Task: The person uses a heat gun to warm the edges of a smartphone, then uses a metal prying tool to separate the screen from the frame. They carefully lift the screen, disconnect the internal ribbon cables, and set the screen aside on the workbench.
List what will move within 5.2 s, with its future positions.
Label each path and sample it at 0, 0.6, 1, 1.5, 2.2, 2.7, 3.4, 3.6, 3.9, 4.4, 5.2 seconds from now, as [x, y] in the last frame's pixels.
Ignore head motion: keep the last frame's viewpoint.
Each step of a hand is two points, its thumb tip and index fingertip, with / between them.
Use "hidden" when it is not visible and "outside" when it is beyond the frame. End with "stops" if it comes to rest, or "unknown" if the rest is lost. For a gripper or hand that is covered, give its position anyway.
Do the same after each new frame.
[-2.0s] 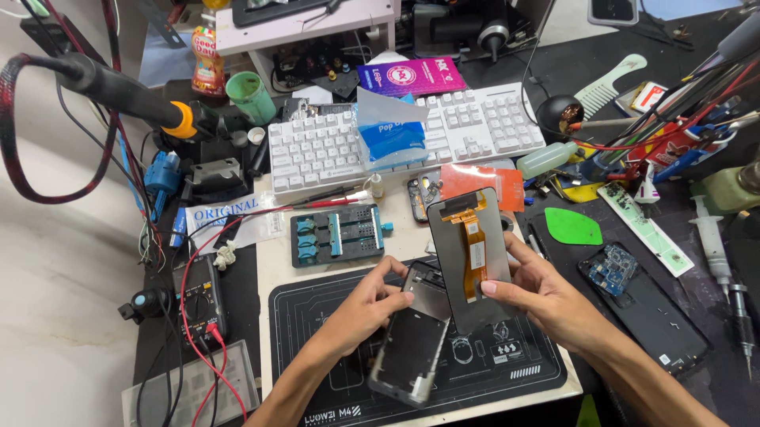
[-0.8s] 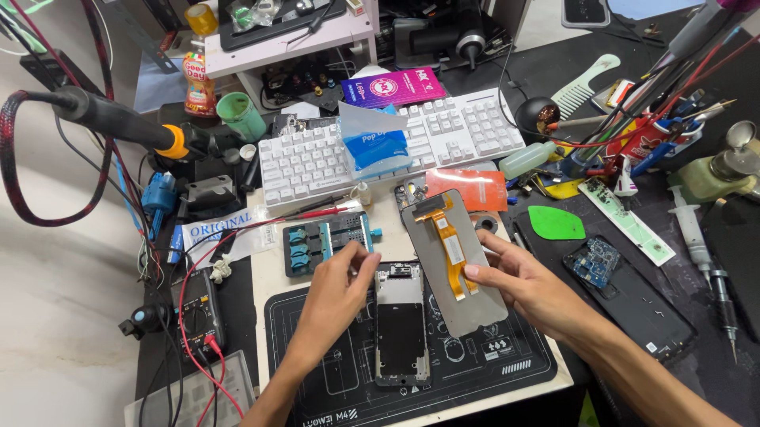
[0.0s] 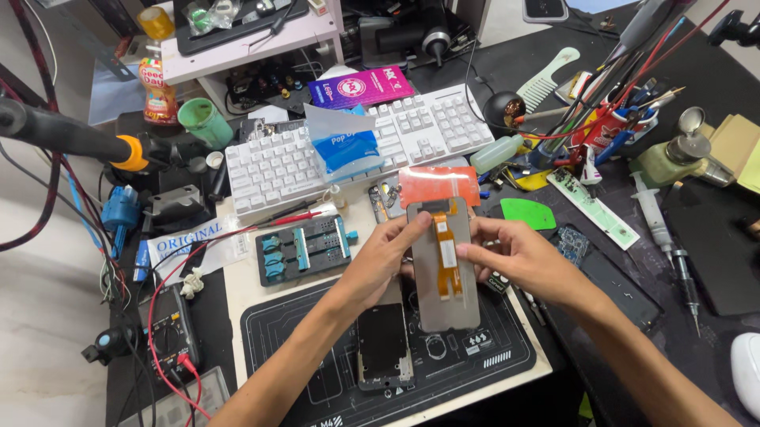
phone screen with orange flex cable: [442, 263] [444, 283] [445, 283] [446, 282] [459, 298] [464, 299] stops
left hand: [423, 217]/[445, 230] [431, 227]/[438, 255] [430, 228]/[446, 251] [441, 232]/[458, 235] [453, 248]/[467, 246] [451, 242]/[465, 253] [454, 246]/[468, 252] [454, 247]/[463, 264] [458, 249]/[465, 265] [455, 249]/[466, 270] [457, 251]/[464, 272]
right hand: [461, 252]/[448, 252] [479, 234]/[472, 239] [484, 230]/[475, 237] [483, 233]/[478, 239] [481, 255]/[495, 248] [482, 251]/[499, 244] [492, 242]/[508, 235] [501, 235]/[515, 229] [506, 229]/[514, 231] [506, 227]/[508, 231] [522, 212]/[527, 215]

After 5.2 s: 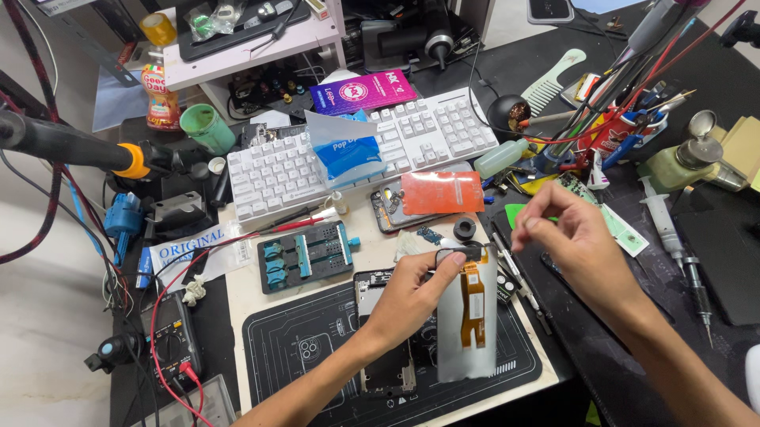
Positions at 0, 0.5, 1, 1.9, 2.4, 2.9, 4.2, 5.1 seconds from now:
phone screen with orange flex cable: [467, 311] [456, 310] [448, 298] [411, 327] [422, 321] [435, 321] [418, 321] [431, 318]
left hand: [460, 260]/[467, 281] [450, 252]/[463, 270] [444, 255]/[457, 271] [455, 284]/[432, 304] [456, 273]/[448, 291] [459, 265]/[458, 288] [459, 280]/[441, 299] [453, 280]/[455, 293]
right hand: [525, 221]/[531, 224] [515, 256]/[535, 269] [502, 255]/[500, 245] [481, 300]/[477, 293] [484, 291]/[493, 279] [486, 281]/[501, 263] [488, 296]/[481, 288] [502, 293]/[490, 288]

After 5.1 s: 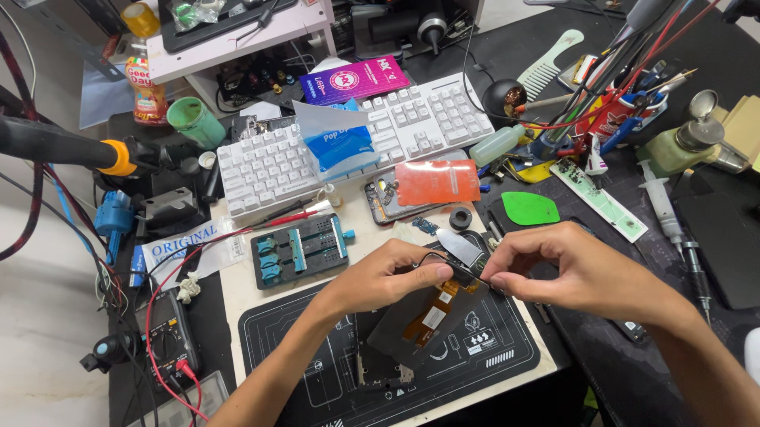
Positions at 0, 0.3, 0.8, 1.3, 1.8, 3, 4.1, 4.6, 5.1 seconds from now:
phone screen with orange flex cable: [425, 313] [418, 316] [410, 317] [415, 316] [424, 314] [424, 306] [412, 308] [402, 313] [404, 314]
left hand: [446, 273]/[449, 286] [448, 279]/[442, 295] [449, 276]/[443, 285] [448, 267]/[439, 279] [444, 253]/[447, 274] [431, 239]/[446, 256] [437, 266]/[437, 277] [437, 273]/[431, 285] [444, 276]/[433, 289]
right hand: [496, 286]/[484, 280] [488, 297]/[485, 287] [481, 299]/[484, 281] [474, 291]/[483, 267] [477, 268]/[495, 253] [506, 258]/[517, 248] [480, 284]/[482, 287] [475, 293]/[470, 289] [478, 300]/[487, 288]

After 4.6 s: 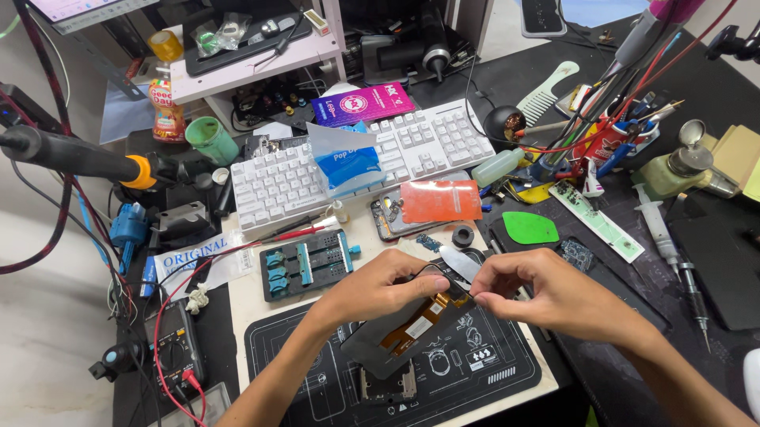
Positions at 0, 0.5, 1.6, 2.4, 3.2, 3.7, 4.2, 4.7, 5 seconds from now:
phone screen with orange flex cable: [408, 324] [410, 325] [422, 328] [425, 328] [426, 324] [426, 327] [427, 326] [424, 328] [420, 313]
left hand: [443, 286]/[436, 298] [449, 288]/[438, 301] [450, 270]/[450, 287] [448, 266]/[446, 288] [449, 266]/[446, 288] [445, 265]/[442, 292] [444, 266]/[447, 289] [445, 269]/[453, 284] [433, 255]/[438, 277]
right hand: [479, 305]/[474, 302] [482, 312]/[490, 300] [478, 293]/[496, 277] [470, 290]/[493, 275] [482, 274]/[490, 280] [487, 273]/[492, 278] [487, 268]/[495, 276] [510, 254]/[519, 266] [521, 252]/[541, 265]

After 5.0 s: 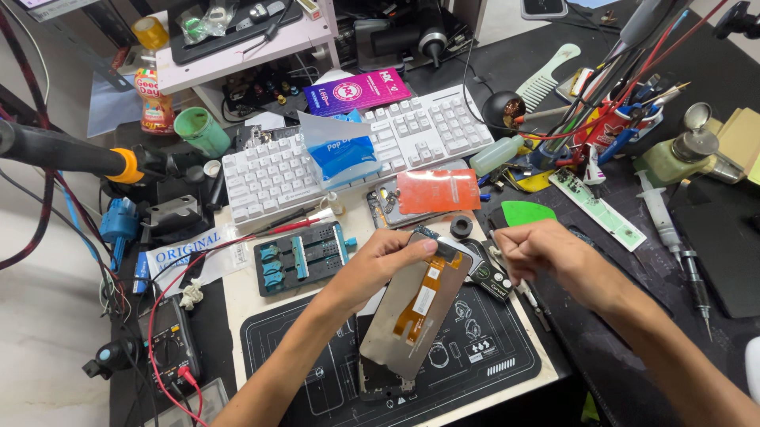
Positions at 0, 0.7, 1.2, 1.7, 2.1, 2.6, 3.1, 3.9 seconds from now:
phone screen with orange flex cable: [416, 305] [413, 303] [415, 303] [399, 322] [398, 323] [404, 323] [430, 313] [418, 337]
left hand: [429, 247]/[434, 269] [425, 241]/[427, 267] [430, 244]/[432, 268] [442, 275]/[433, 295] [445, 277]/[429, 297] [449, 278]/[423, 297] [448, 260]/[456, 272] [469, 301]/[450, 316]
right hand: [518, 242]/[539, 255] [495, 264]/[489, 255] [487, 276]/[478, 257] [468, 295]/[465, 296] [470, 296]/[466, 299] [474, 300]/[483, 289] [479, 276]/[496, 260] [459, 288]/[459, 288]

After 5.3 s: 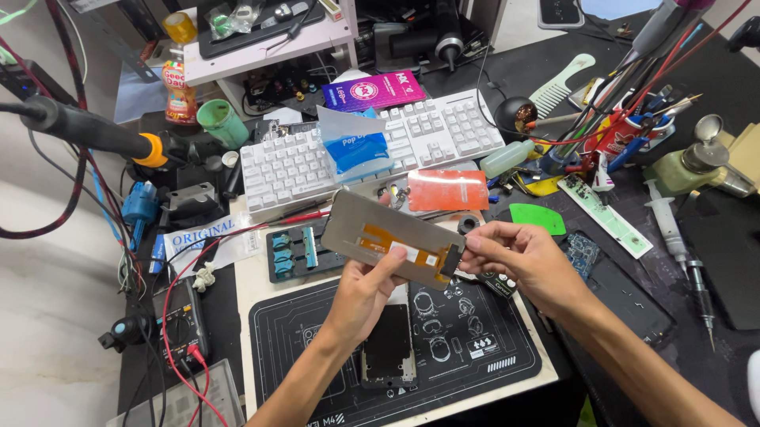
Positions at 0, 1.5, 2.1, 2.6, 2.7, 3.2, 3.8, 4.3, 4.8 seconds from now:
phone screen with orange flex cable: [393, 240] [403, 267] [390, 262] [386, 263] [388, 264] [408, 280] [417, 289] [418, 285] [414, 283]
left hand: [398, 251]/[385, 200] [418, 283]/[409, 236] [395, 275]/[386, 225] [381, 274]/[392, 263] [383, 274]/[393, 266] [411, 302]/[420, 287] [423, 307]/[430, 302] [426, 306]/[431, 298] [423, 299]/[429, 298]
right hand: [478, 241]/[466, 246] [466, 282]/[481, 267] [484, 276]/[498, 276] [476, 282]/[469, 268] [477, 280]/[467, 273] [464, 292]/[452, 284] [463, 301]/[459, 289] [459, 302]/[466, 288] [458, 292]/[476, 280]

